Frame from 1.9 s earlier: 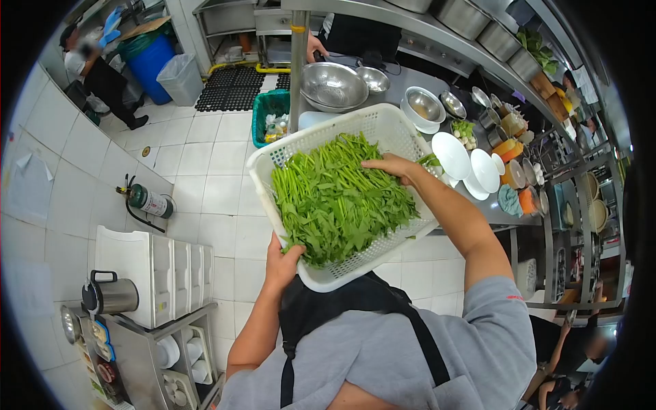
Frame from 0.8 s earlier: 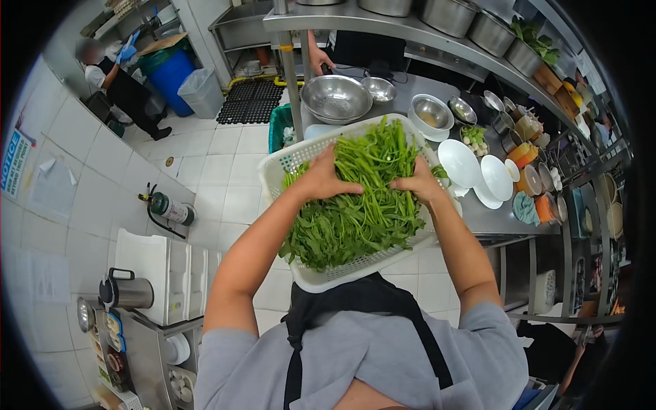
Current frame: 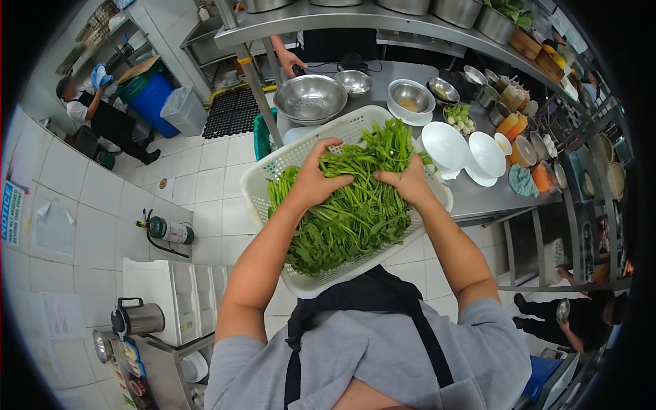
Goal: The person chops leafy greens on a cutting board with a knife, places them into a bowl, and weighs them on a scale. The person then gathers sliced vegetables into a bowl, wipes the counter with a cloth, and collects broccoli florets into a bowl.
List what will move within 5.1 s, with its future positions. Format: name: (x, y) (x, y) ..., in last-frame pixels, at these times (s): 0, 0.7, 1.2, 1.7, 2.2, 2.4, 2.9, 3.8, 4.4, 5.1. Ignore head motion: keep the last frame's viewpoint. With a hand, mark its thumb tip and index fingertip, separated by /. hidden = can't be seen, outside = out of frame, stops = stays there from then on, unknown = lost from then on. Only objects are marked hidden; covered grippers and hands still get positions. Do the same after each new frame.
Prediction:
white perforated plastic basket: (344, 201) (344, 201) (344, 201) (344, 201) (344, 201) (344, 201) (344, 197) (436, 236) hidden hidden
bunch of leafy greens: (375, 176) (446, 141) (379, 173) (350, 185) (327, 194) (317, 193) (211, 291) (350, 395) (373, 369) (391, 316)
left hand: (352, 177)/(341, 142) (318, 172)/(311, 146) (388, 172)/(367, 121) (374, 180)/(363, 139) (344, 171)/(341, 142) (297, 165)/(301, 147) (146, 296)/(145, 266) outside/(313, 399) (338, 372)/(341, 363) unknown
right hand: (376, 172)/(381, 148) (467, 137)/(462, 124) (379, 176)/(376, 144) (350, 198)/(353, 150) (357, 180)/(345, 164) (379, 185)/(355, 167) (437, 167)/(417, 158) (562, 215)/(571, 221) unknown

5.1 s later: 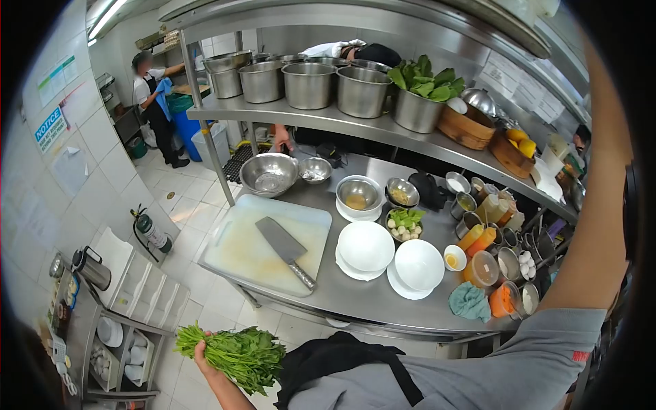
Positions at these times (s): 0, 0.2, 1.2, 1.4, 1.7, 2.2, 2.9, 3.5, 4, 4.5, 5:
bunch of leafy greens: (222, 356) (230, 344) (222, 223) (232, 237) (246, 236) (248, 239) (248, 241) (249, 243) (251, 243) (257, 244) (258, 245)
steel cleaver: (284, 246) (284, 246) (282, 242) (286, 244) (307, 252) (301, 256) (274, 257) (276, 239) (278, 245) (290, 244) (311, 250)

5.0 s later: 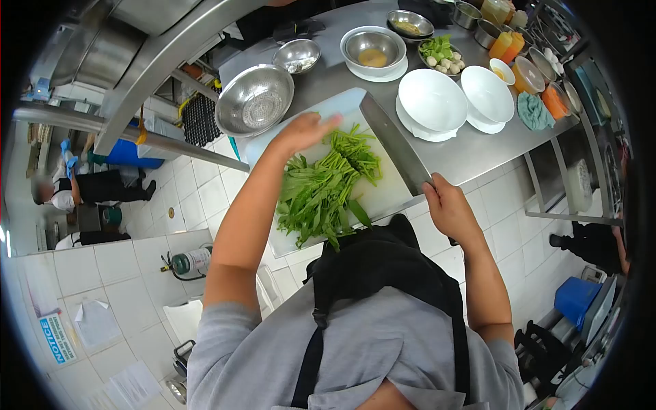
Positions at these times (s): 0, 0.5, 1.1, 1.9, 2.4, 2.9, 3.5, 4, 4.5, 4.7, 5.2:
bunch of leafy greens: (324, 187) (324, 187) (328, 186) (327, 186) (329, 187) (331, 187) (332, 184) (330, 182) (335, 175) stops
steel cleaver: (395, 146) (415, 164) (395, 165) (359, 176) (345, 184) (337, 178) (334, 174) (337, 161) (341, 153) stops
left hand: (339, 127)/(317, 114) (315, 105)/(314, 104) (341, 175)/(310, 141) (334, 202)/(309, 171) (335, 200)/(312, 172) (334, 199)/(311, 172) (335, 198)/(310, 172) (335, 198)/(309, 175) (342, 183)/(311, 155) (349, 184)/(306, 141) (343, 200)/(308, 148)
right hand: (426, 184)/(433, 189) (438, 204)/(444, 211) (427, 204)/(434, 208) (399, 216)/(407, 216) (386, 218)/(392, 216) (380, 206)/(384, 204) (377, 200)/(375, 195) (371, 177)/(378, 176) stops

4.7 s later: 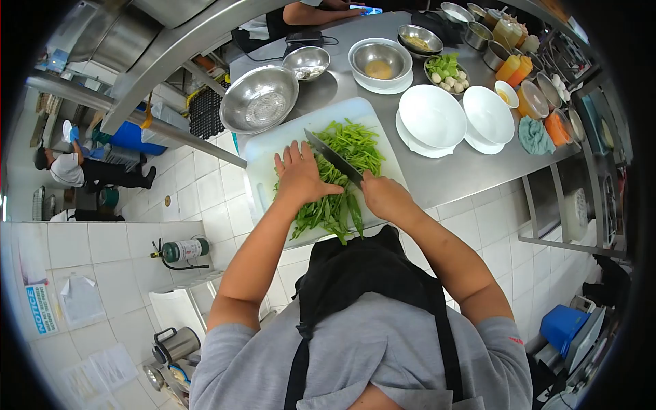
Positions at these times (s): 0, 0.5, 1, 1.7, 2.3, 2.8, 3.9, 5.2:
bunch of leafy greens: (330, 179) (328, 179) (324, 182) (322, 184) (309, 185) (310, 178) (314, 175) (302, 179)
steel cleaver: (334, 158) (335, 160) (335, 159) (335, 158) (324, 191) (321, 191) (319, 164) (305, 202)
left hand: (340, 190)/(303, 144) (333, 205)/(304, 151) (363, 214)/(331, 162) (326, 205)/(304, 178) (324, 202)/(300, 176) (325, 209)/(297, 180) (325, 199)/(295, 172) (310, 224)/(280, 197)
right hand: (367, 183)/(370, 181) (366, 182)/(371, 181) (365, 183)/(369, 181) (368, 184)/(374, 183) (361, 222)/(370, 222) (367, 224)/(368, 219) (354, 189)/(362, 188) (346, 223)/(354, 219)

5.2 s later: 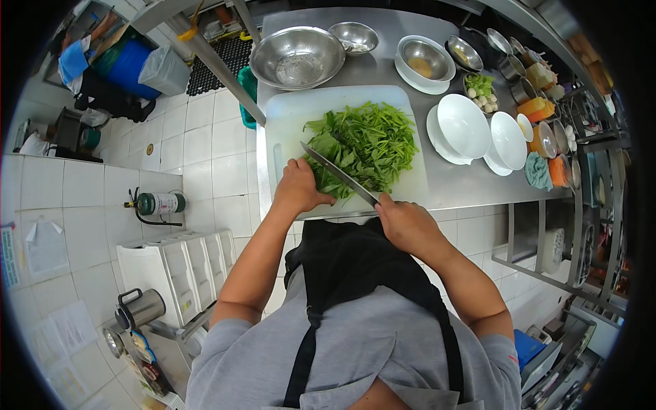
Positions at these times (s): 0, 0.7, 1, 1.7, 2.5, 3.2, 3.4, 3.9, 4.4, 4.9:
steel cleaver: (340, 174) (337, 174) (342, 172) (394, 145) (411, 162) (354, 161) (409, 165) (411, 80) (382, 90) (365, 90)
left hand: (330, 199)/(302, 163) (328, 183)/(312, 161) (322, 187)/(311, 164) (351, 175)/(349, 147) (363, 131)/(359, 102) (426, 190)/(431, 154) (372, 167)/(362, 139) (369, 101)/(356, 92) (386, 132)/(378, 114) (390, 139)/(383, 119)
right hand: (381, 206)/(388, 203) (382, 208)/(381, 202) (379, 193)/(384, 192) (421, 182)/(421, 193) (440, 220)/(439, 210) (446, 180)/(444, 173) (465, 188)/(466, 180) (451, 98)/(456, 98) (424, 91)/(429, 90) (404, 91)/(414, 93)

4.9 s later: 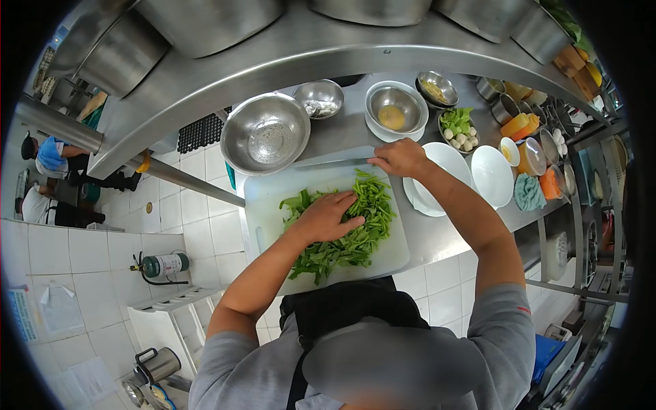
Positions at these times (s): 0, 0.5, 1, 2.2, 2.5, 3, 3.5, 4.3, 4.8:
steel cleaver: (333, 163) (340, 160) (340, 162) (337, 164) (330, 168) (356, 165) (356, 165) (356, 165) hidden
left hand: (360, 219)/(353, 194) (361, 208)/(353, 191) (318, 166)/(322, 151) (309, 167)/(313, 149) (310, 169)/(309, 156) (313, 194)/(311, 173) (430, 298)/(442, 284) (512, 254)/(515, 244) (532, 208)/(534, 197)
right hand: (372, 160)/(384, 157) (368, 148)/(383, 149) (350, 150)/(370, 149) (340, 150)/(352, 145) (339, 157)/(345, 148) (421, 185)/(417, 170) (466, 350)/(465, 342) (530, 323)/(526, 326) (543, 252)/(541, 255)

